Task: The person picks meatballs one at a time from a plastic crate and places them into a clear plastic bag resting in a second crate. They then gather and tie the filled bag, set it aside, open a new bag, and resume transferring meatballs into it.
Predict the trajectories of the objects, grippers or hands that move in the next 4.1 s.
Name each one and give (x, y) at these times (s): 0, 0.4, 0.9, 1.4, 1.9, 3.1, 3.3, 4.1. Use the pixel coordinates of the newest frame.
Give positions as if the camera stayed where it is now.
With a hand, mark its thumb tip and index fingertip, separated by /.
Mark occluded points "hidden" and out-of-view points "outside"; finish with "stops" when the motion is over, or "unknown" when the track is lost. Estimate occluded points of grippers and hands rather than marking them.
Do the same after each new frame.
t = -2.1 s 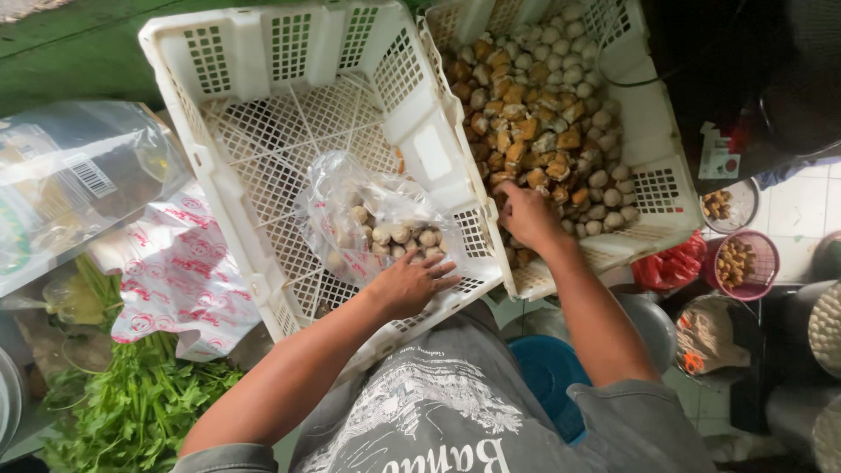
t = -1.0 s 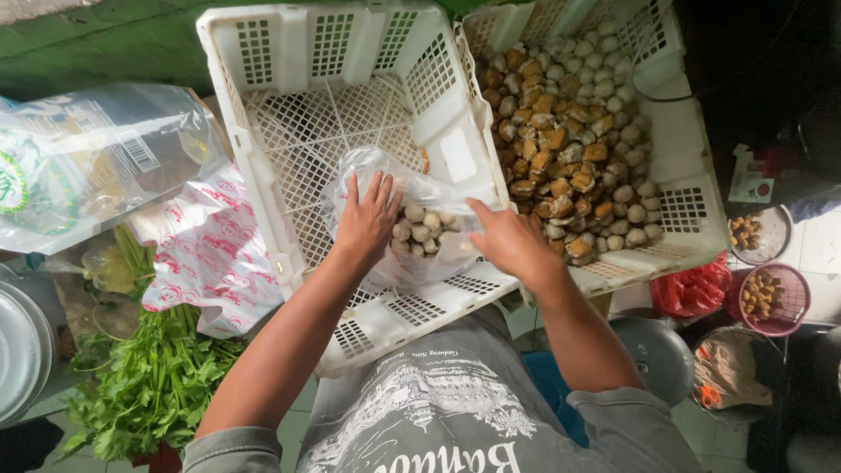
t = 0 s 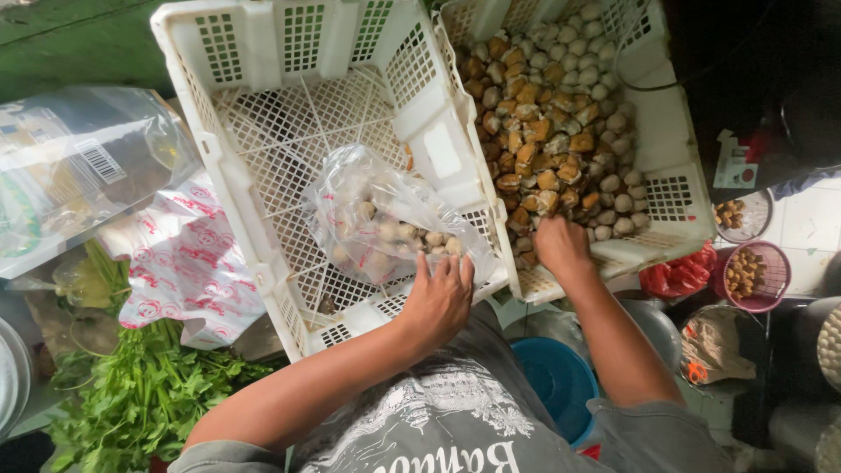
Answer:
clear plastic bag of meatballs: (390, 221) (374, 205) (369, 233) (386, 236) stops
pale round meatball: hidden (537, 214) (392, 231) hidden hidden hidden hidden hidden
left hand: (465, 291)/(463, 254) (408, 273)/(400, 261) (401, 301)/(397, 269) (417, 312)/(400, 283) (451, 321)/(459, 304) (436, 311)/(443, 300) stops
right hand: (540, 228)/(546, 234) (526, 222)/(539, 210) (403, 249)/(389, 227) (446, 246)/(442, 228) (577, 148)/(584, 138) (406, 259)/(401, 232) (483, 174)/(476, 165) (505, 147)/(511, 135)

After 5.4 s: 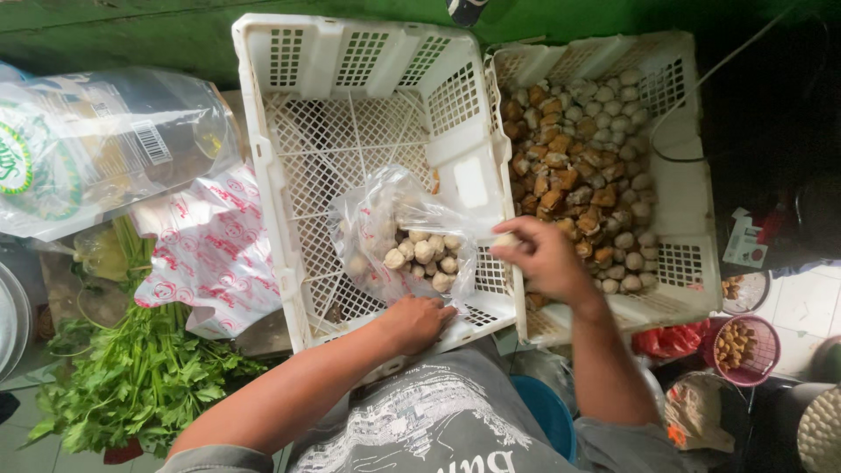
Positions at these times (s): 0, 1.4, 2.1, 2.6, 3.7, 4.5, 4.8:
right hand: (499, 254)/(500, 238) (458, 277)/(449, 255) (622, 146)/(626, 147) (541, 214)/(517, 196) (633, 124)/(651, 125) (603, 123)/(606, 115) (622, 135)/(631, 122)

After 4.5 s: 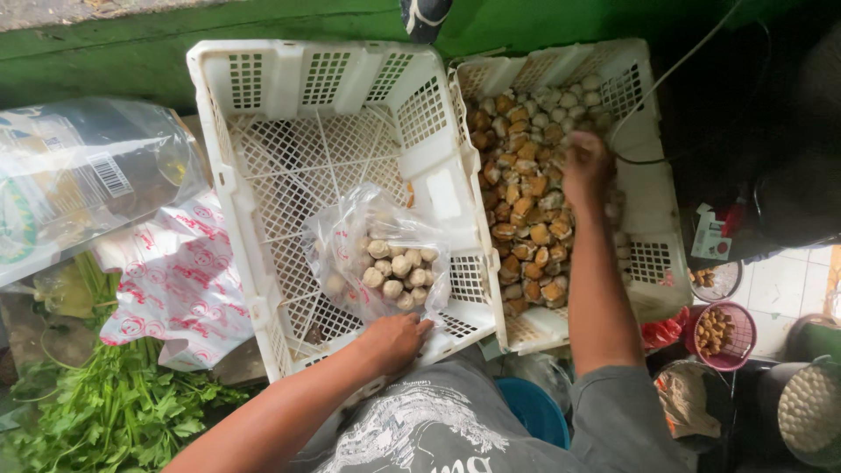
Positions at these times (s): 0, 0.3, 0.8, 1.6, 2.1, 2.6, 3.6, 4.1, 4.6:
pale round meatball: hidden hidden hidden (600, 161) (538, 177) hidden hidden hidden hidden
left hand: (417, 337)/(428, 327) (424, 332)/(428, 323) (420, 335)/(424, 326) (423, 336)/(424, 325) (434, 336)/(432, 326) stops
right hand: (566, 135)/(568, 127) (587, 144)/(594, 131) (517, 228)/(513, 206) (592, 160)/(606, 142) (535, 177)/(535, 159) (504, 198)/(496, 197) (567, 183)/(573, 193) (558, 188)/(541, 188) (483, 223)/(469, 215)

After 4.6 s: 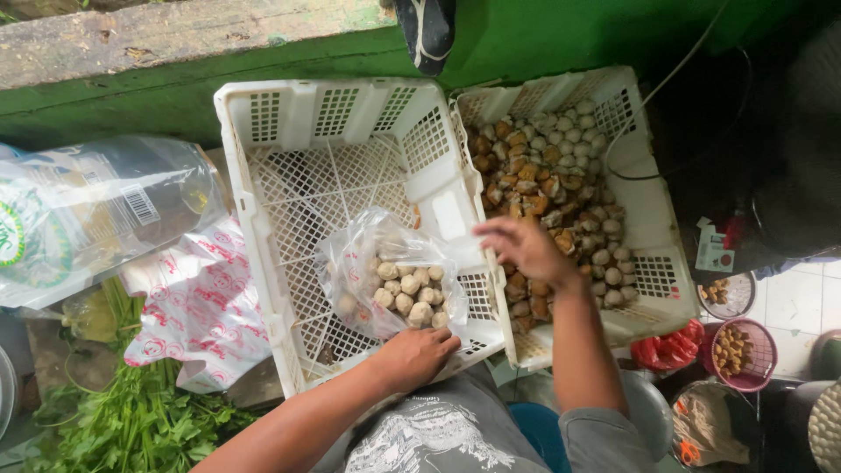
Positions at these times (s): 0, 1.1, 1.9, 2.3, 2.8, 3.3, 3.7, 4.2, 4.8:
pale round meatball: hidden hidden hidden hidden (602, 255) (443, 298) hidden hidden hidden
right hand: (488, 240)/(475, 234) (432, 308)/(425, 279) (549, 235)/(537, 242) (496, 269)/(491, 260) (592, 255)/(602, 243) (454, 307)/(435, 283) (596, 253)/(600, 247) (598, 279)/(615, 267) (484, 289)/(475, 278)

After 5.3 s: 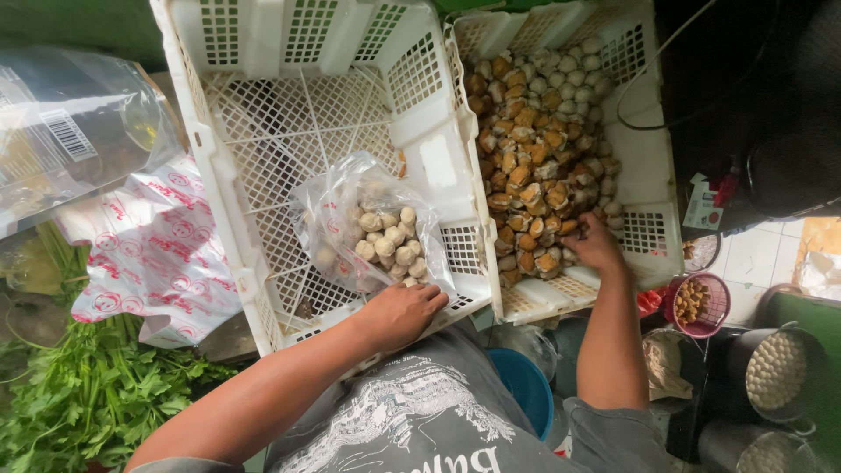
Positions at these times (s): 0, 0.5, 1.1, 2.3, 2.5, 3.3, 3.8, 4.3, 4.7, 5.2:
left hand: (432, 314)/(440, 303) (432, 314)/(440, 302) (430, 315)/(439, 304) (415, 272)/(408, 259) (360, 189)/(347, 137) (332, 231)/(343, 196) (326, 222)/(308, 206) (367, 199)/(375, 168) (387, 267)/(391, 248) (353, 234)/(300, 168)
right hand: (556, 238)/(579, 213) (484, 252)/(476, 233) (562, 249)/(579, 252) (441, 276)/(450, 245) (439, 259)/(439, 261) (463, 225)/(474, 198) (430, 251)/(430, 245) (449, 226)/(432, 201) (542, 208)/(534, 203) (571, 183)/(582, 180)

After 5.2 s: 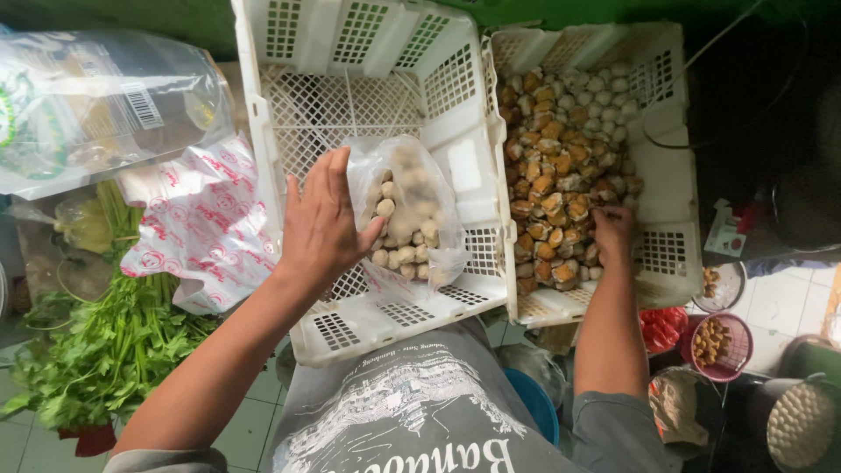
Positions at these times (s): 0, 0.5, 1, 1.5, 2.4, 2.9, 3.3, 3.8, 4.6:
left hand: (381, 218)/(341, 150) (367, 202)/(340, 198) (370, 209)/(346, 202) (369, 208)/(346, 198) (365, 205)/(347, 194) stops
right hand: (591, 197)/(603, 196) (409, 273)/(396, 258) (606, 202)/(603, 196) (595, 202)/(616, 198) (567, 199)/(549, 197) (601, 199)/(630, 189) (614, 200)/(640, 198) (419, 259)/(412, 227) (609, 226)/(626, 215)

